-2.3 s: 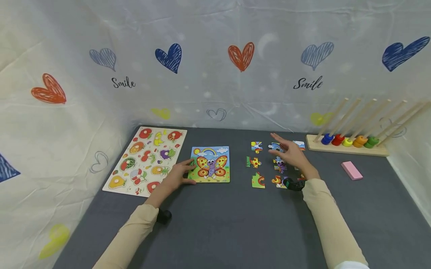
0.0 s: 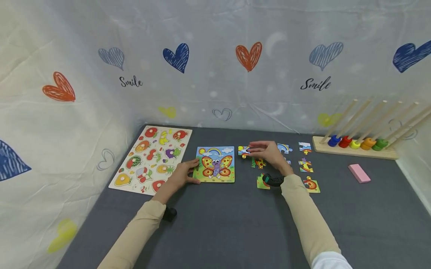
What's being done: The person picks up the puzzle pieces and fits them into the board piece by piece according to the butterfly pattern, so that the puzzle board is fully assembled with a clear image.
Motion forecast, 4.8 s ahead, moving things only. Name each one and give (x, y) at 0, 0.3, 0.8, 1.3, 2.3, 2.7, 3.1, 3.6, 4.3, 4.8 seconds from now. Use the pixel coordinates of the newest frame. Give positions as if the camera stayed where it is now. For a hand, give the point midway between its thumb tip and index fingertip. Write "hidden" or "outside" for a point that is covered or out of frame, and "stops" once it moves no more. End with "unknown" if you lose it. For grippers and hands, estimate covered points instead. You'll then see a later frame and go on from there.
sun corner puzzle piece: (244, 151) (237, 151) (227, 153) (220, 155) (206, 153) (205, 153) (205, 152) (206, 150) stops
right hand: (249, 149) (242, 150) (232, 152) (224, 154) (210, 152) (209, 152) (207, 153) (208, 151) stops

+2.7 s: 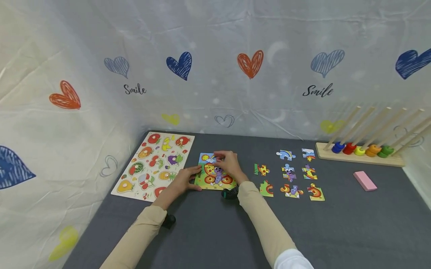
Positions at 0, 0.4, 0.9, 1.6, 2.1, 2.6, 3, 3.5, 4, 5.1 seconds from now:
right hand: (211, 158) (209, 159) (211, 156) (210, 155) (210, 155) (216, 153) (237, 152) (266, 150) (285, 152) (285, 154)

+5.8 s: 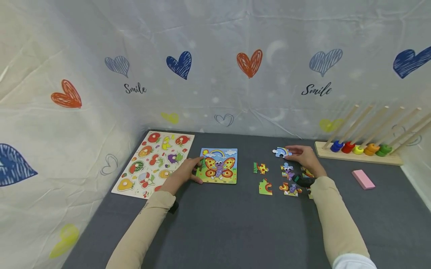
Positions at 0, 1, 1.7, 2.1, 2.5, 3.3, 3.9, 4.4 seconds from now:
rainbow puzzle piece: (282, 152) (271, 154) (249, 149) (233, 151) (223, 153) (217, 155) stops
right hand: (284, 152) (276, 154) (253, 151) (236, 151) (226, 152) (219, 154) (219, 154) (222, 154)

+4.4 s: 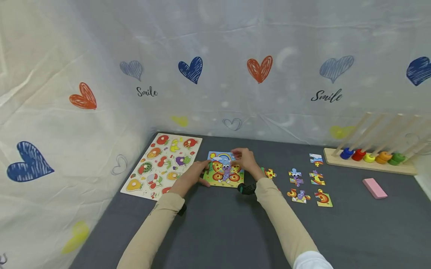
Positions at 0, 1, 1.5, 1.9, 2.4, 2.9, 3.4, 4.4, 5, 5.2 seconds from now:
cloud corner puzzle piece: (316, 159) (316, 159) (316, 160) (310, 155) (306, 155) (306, 158) (293, 159) (258, 157) (239, 157) (238, 158)
right hand: (230, 157) (303, 150) (319, 157) (312, 155) (309, 155) (309, 159) (296, 159) (261, 157) (241, 157) (239, 158)

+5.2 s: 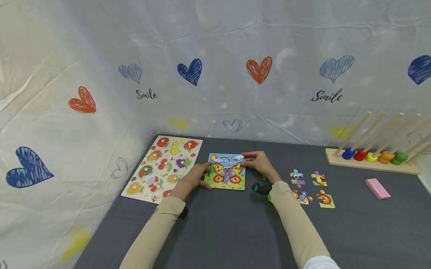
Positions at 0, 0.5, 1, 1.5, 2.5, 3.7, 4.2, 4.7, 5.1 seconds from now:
right hand: (240, 159) (238, 160) (238, 161) (237, 160) (267, 159) (271, 175) (273, 176) (274, 176) (266, 175)

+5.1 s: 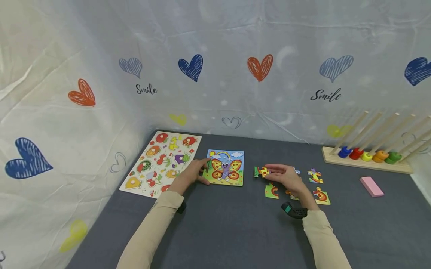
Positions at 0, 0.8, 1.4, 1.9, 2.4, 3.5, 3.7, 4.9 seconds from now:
green and yellow wing puzzle piece: (261, 172) (225, 165) (213, 164) stops
purple butterfly face puzzle piece: (297, 172) (297, 172) (297, 172) (297, 172) (297, 172) (297, 172) (294, 175) (280, 169)
right hand: (265, 172) (227, 165) (214, 165) (214, 164) (213, 166) (292, 168) (296, 172) (283, 168)

